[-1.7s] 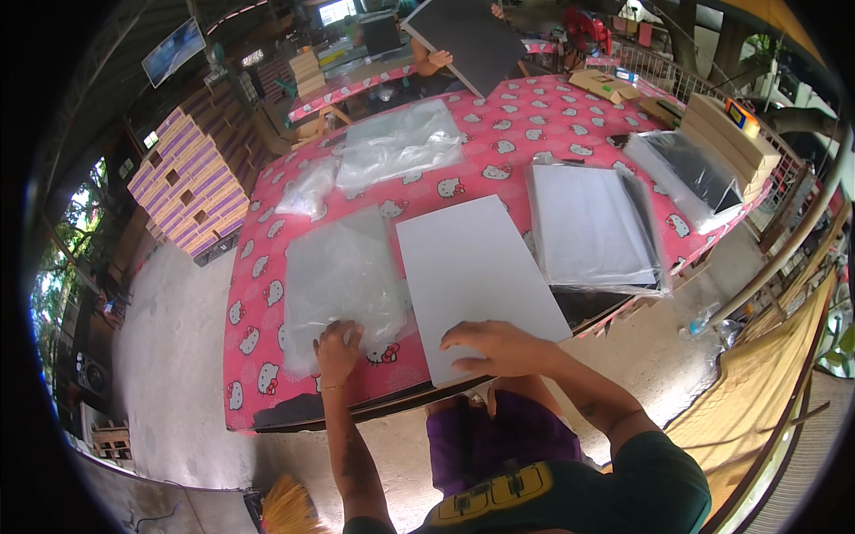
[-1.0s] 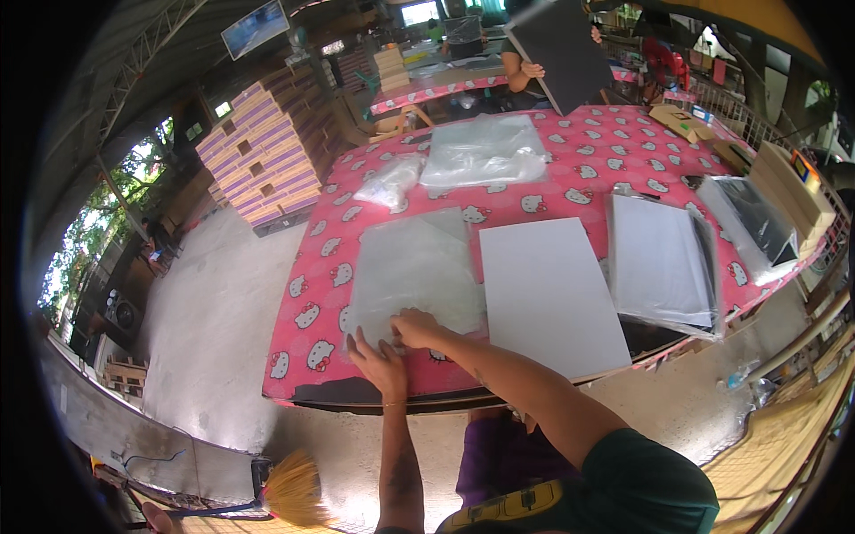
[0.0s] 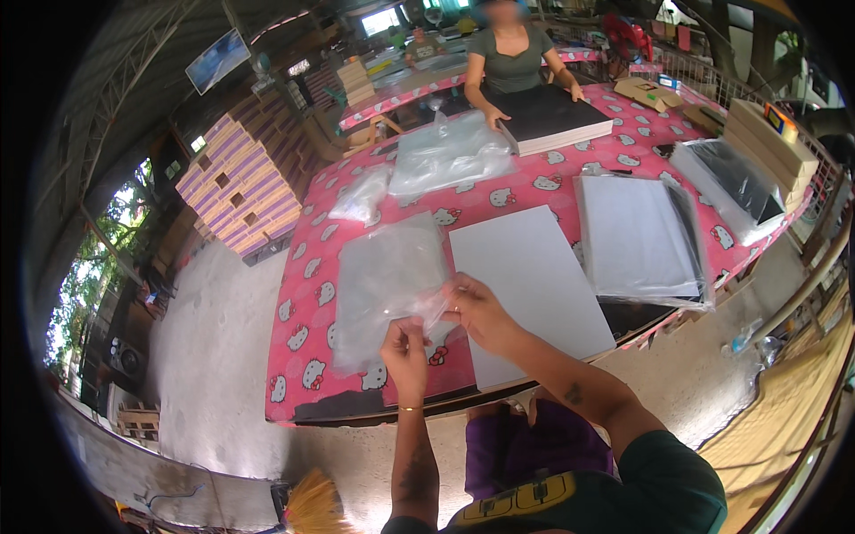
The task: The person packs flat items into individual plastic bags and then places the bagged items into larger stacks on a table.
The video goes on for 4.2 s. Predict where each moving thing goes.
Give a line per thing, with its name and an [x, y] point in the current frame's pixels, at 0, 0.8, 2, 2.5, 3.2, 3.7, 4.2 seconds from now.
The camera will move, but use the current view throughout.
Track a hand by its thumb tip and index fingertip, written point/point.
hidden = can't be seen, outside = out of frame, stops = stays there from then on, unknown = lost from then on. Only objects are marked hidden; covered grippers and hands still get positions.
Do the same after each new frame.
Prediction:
clear plastic bag: [401, 283] [477, 317] [554, 343] [576, 363] [541, 369] [541, 393] [554, 395]
black and white board: [532, 287] [532, 287] [532, 287] [532, 287] [532, 287] [529, 294] [535, 308]
left hand: [415, 326]/[417, 323] [386, 340]/[355, 304] [476, 397]/[478, 393] [496, 423]/[509, 387] [420, 391]/[436, 378] [476, 405]/[469, 387] [481, 412]/[480, 400]
right hand: [444, 290]/[442, 296] [540, 277]/[532, 272] [638, 300]/[625, 321] [624, 299]/[616, 312] [618, 351]/[603, 336] [609, 362]/[609, 333] [623, 356]/[625, 342]

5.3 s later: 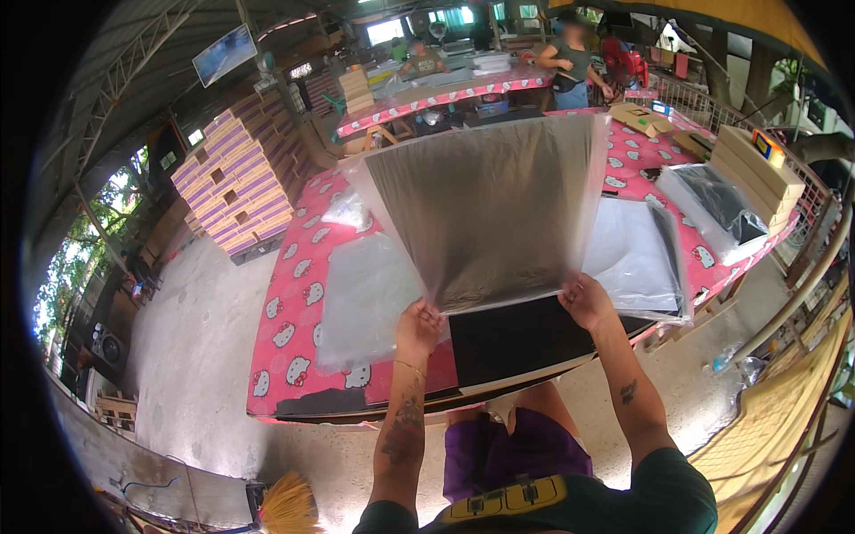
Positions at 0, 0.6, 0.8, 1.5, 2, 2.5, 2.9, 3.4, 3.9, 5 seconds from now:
clear plastic bag: [488, 214] [515, 365] [507, 361] [506, 387] [542, 304] [644, 181] [624, 248] stops
black and white board: [488, 216] [512, 356] [507, 354] [506, 384] [542, 305] [644, 181] [625, 246] stops
clear plastic bag: hidden hidden hidden hidden [384, 291] [381, 298] [382, 297] [382, 300] [428, 363] [422, 368]
left hand: [420, 297]/[423, 298] [421, 293]/[424, 288] [416, 299]/[421, 294] [431, 326]/[435, 317] [380, 332]/[377, 323] [384, 335]/[382, 336] [374, 337]/[374, 338] [381, 328]/[383, 332] [496, 351]/[491, 343] [489, 374]/[484, 367]
right hand: [579, 268]/[572, 267] [555, 275]/[553, 248] [562, 279]/[557, 247] [527, 319]/[521, 291] [610, 252]/[612, 230] [682, 257]/[686, 236] [633, 305]/[628, 290] [631, 307]/[630, 289] [508, 347]/[498, 346] [511, 360]/[498, 362]

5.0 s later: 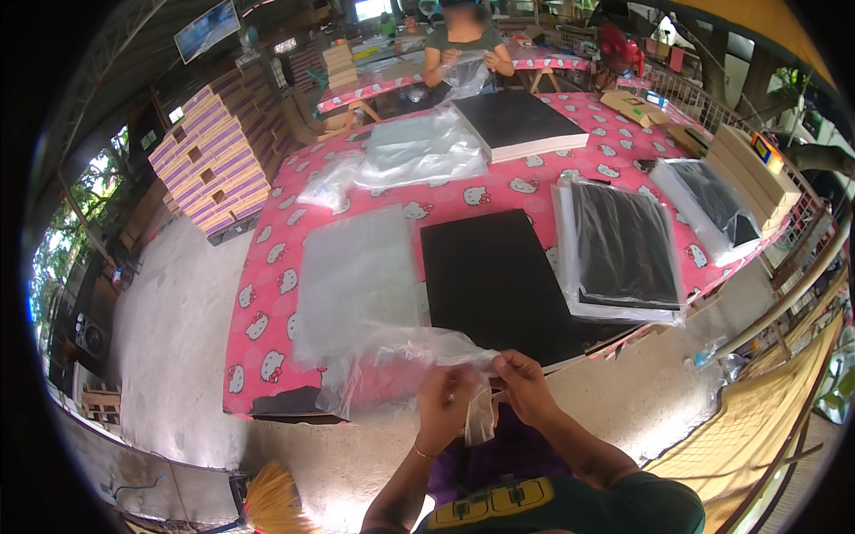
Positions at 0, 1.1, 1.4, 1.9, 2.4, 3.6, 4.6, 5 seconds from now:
clear plastic bag: [401, 371] [461, 393] [492, 366] [414, 360] [421, 367] [414, 373] [389, 354] [417, 375]
left hand: [474, 378]/[468, 369] [460, 389]/[477, 359] [443, 398]/[466, 383] [369, 359]/[366, 348] [369, 362]/[369, 356] [369, 361]/[368, 356] [330, 362]/[337, 354] [364, 390]/[354, 371]
right hand: [497, 362]/[483, 363] [500, 400]/[491, 396] [555, 330]/[551, 320] [586, 121]/[597, 142] [413, 55]/[436, 63] [430, 338]/[431, 334] [455, 398]/[434, 367] [507, 343]/[504, 330]

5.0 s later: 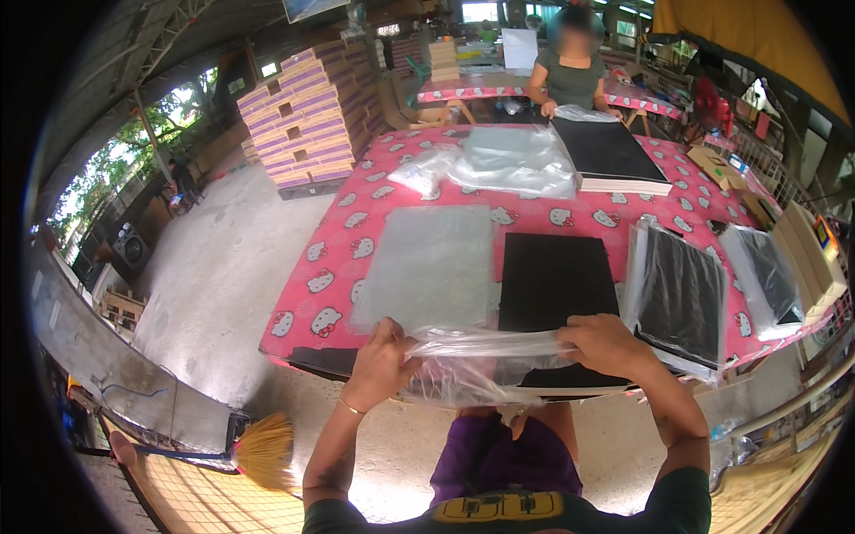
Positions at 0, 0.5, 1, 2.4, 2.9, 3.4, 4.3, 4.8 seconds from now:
clear plastic bag: [478, 363] [500, 407] [526, 367] [554, 398] [558, 405] [578, 343] [548, 376] [546, 391]
black and white board: [558, 300] [558, 300] [558, 300] [567, 314] [567, 326] [573, 341] [552, 340] [550, 367]
left hand: [423, 364]/[419, 345] [429, 369]/[459, 354] [422, 352]/[456, 342] [490, 391]/[489, 366] [479, 397]/[484, 375] [420, 322]/[434, 302] [483, 307]/[486, 299] [471, 338]/[474, 337]
right hand: [567, 355]/[567, 343] [587, 400]/[565, 395] [601, 366]/[582, 367] [618, 400]/[631, 371] [628, 404]/[632, 382] [722, 341]/[709, 287] [626, 325]/[638, 287] [621, 361]/[626, 319]

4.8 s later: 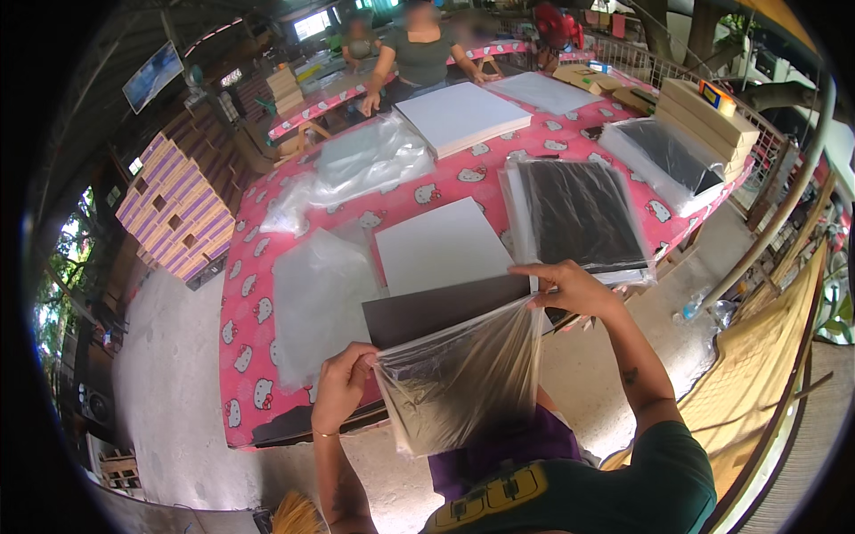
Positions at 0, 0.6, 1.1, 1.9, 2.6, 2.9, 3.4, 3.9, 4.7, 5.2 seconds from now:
clear plastic bag: [461, 376] [442, 380] [439, 376] [439, 369] [573, 143] [575, 217] [567, 221] stops
black and white board: [457, 350] [443, 376] [440, 379] [440, 372] [574, 143] [575, 215] [567, 221] stops
clear plastic bag: hidden hidden hidden [327, 300] [327, 300] [327, 300] [330, 298] [351, 322] [437, 331] [501, 280]
left hand: [371, 357]/[373, 355] [340, 341]/[339, 335] [374, 335]/[362, 313] [301, 320]/[309, 314] [350, 355]/[339, 343] [350, 356]/[339, 344] [339, 343]/[337, 342] [396, 342]/[397, 337] [313, 378]/[320, 376] [338, 347]/[331, 335]
right hand: [530, 310]/[514, 268] [513, 314]/[502, 300] [512, 307]/[501, 301] [467, 322]/[457, 295] [620, 199]/[620, 189] [589, 262]/[583, 252] [566, 246]/[559, 217] [412, 345]/[409, 351] [528, 271]/[506, 274] [539, 279]/[536, 263]

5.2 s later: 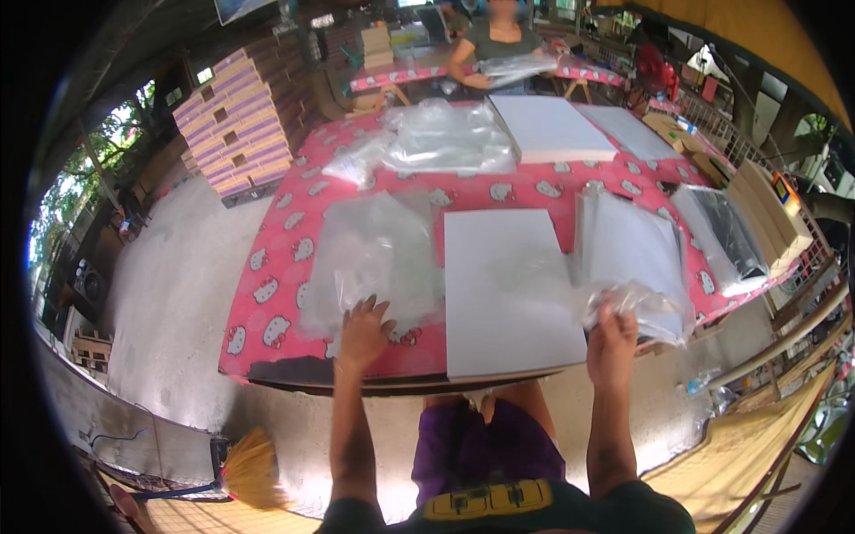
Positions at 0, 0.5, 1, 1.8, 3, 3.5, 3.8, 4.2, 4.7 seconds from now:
clear plastic bag: [574, 300] [485, 306] [496, 330] [483, 350] [496, 357] [502, 358] [561, 398] [495, 399] [465, 393]
left hand: [381, 309]/[377, 295] [435, 318]/[436, 321] [476, 346]/[468, 338] [394, 334]/[403, 335] [420, 356]/[419, 335] [417, 382]/[416, 378] [468, 424]/[476, 407] [402, 364]/[420, 352] [388, 363]/[406, 343]
right hand: [606, 311]/[607, 295] [518, 347]/[511, 329] [495, 351]/[491, 337] [582, 362]/[567, 352] [581, 377]/[573, 373] [569, 349]/[573, 343] [648, 346]/[618, 343] [604, 375]/[588, 366] [559, 393]/[548, 374]

